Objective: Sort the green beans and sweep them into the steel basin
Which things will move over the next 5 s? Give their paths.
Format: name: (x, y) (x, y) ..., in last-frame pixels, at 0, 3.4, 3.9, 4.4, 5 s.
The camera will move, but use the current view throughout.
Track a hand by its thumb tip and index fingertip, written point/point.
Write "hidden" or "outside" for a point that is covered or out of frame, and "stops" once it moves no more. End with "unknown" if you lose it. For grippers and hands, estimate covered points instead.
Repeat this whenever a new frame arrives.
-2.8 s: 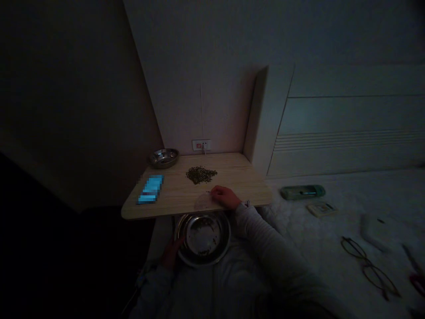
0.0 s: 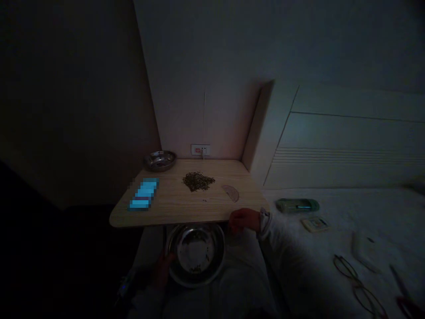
clear plastic protractor: (230, 192) (209, 195) (210, 195) (207, 198) (206, 199)
left hand: (174, 253)/(177, 252) (179, 250)/(180, 252) (179, 247)/(180, 249) (178, 244)/(181, 244) (174, 243)/(179, 242)
right hand: (226, 219)/(229, 224) (217, 196)/(215, 191) (217, 194)/(214, 190) (215, 198)/(212, 193) (215, 199)/(211, 194)

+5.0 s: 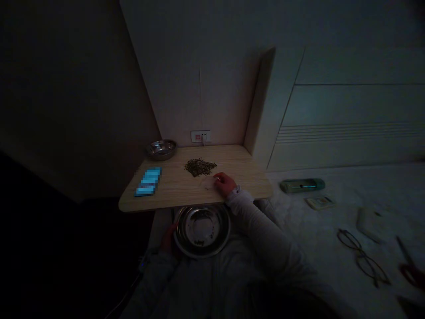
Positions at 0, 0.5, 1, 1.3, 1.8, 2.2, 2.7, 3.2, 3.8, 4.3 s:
clear plastic protractor: (209, 183) (207, 184) (207, 186) (207, 186) (209, 186) (208, 188) (207, 188) (207, 190) stops
left hand: (181, 223)/(185, 222) (181, 221)/(188, 219) (182, 219)/(186, 212) (182, 219)/(189, 215) (181, 221)/(188, 217) (181, 220)/(188, 215) (181, 221)/(187, 218) (182, 219)/(188, 216) stops

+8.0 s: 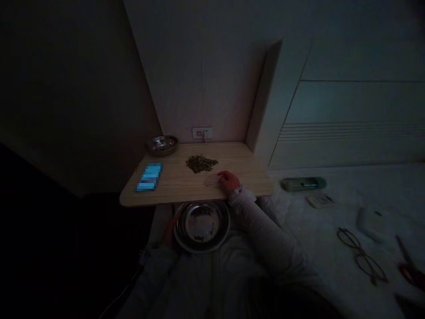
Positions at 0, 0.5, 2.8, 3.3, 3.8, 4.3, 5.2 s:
clear plastic protractor: (212, 180) (211, 183) (223, 162) (219, 160) (218, 164) stops
right hand: (221, 179)/(217, 175) (221, 181)/(216, 178) (229, 163)/(229, 160) (224, 161)/(223, 158) (221, 167)/(221, 168) (226, 167)/(225, 164) (225, 169)/(223, 167)

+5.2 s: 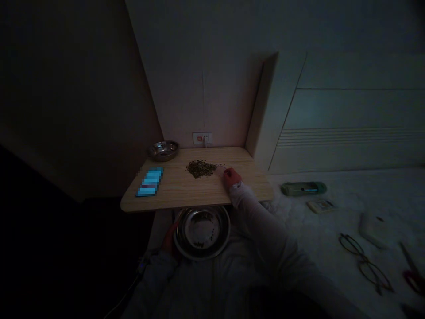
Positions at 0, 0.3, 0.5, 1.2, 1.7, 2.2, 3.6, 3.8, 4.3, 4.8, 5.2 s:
large steel basin: (202, 230) (202, 231) (201, 231) (202, 231) (201, 231) (202, 231) (202, 231) (202, 231) (202, 231) (208, 230) (216, 229)
clear plastic protractor: (220, 170) (220, 170) (218, 173) (220, 177) (214, 179) (216, 181) (209, 187) (208, 188) (212, 187) (236, 192) (229, 191)
left hand: (182, 220)/(188, 215) (182, 220)/(187, 217) (182, 221)/(188, 218) (182, 221)/(188, 216) (182, 219)/(188, 216) (182, 220)/(189, 216) (181, 220)/(185, 216) (181, 221)/(186, 218) (181, 220)/(188, 216) (189, 219)/(194, 217) (196, 218)/(198, 219)
right hand: (225, 174)/(223, 172) (225, 174)/(223, 172) (224, 176)/(222, 174) (226, 176)/(222, 173) (222, 180)/(220, 179) (225, 184)/(224, 184) (217, 189)/(216, 189) (217, 190)/(215, 189) (220, 189)/(218, 189) (243, 196)/(243, 196) (236, 195)/(236, 193)

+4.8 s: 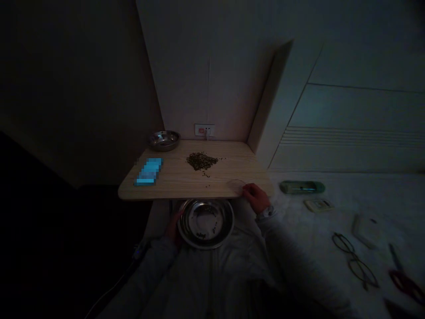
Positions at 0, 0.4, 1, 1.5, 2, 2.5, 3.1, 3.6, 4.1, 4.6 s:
clear plastic protractor: (236, 186) (229, 185) (211, 174) (208, 180) (206, 182) (209, 180) (208, 179) (207, 184) (206, 186) (205, 189)
right hand: (242, 191)/(242, 190) (236, 189)/(235, 188) (217, 175)/(216, 176) (216, 180)/(214, 181) (214, 181)/(214, 182) (217, 179)/(216, 180) (217, 179)/(216, 180) (216, 184)/(214, 185) (216, 185)/(213, 186) (215, 187)/(213, 188)

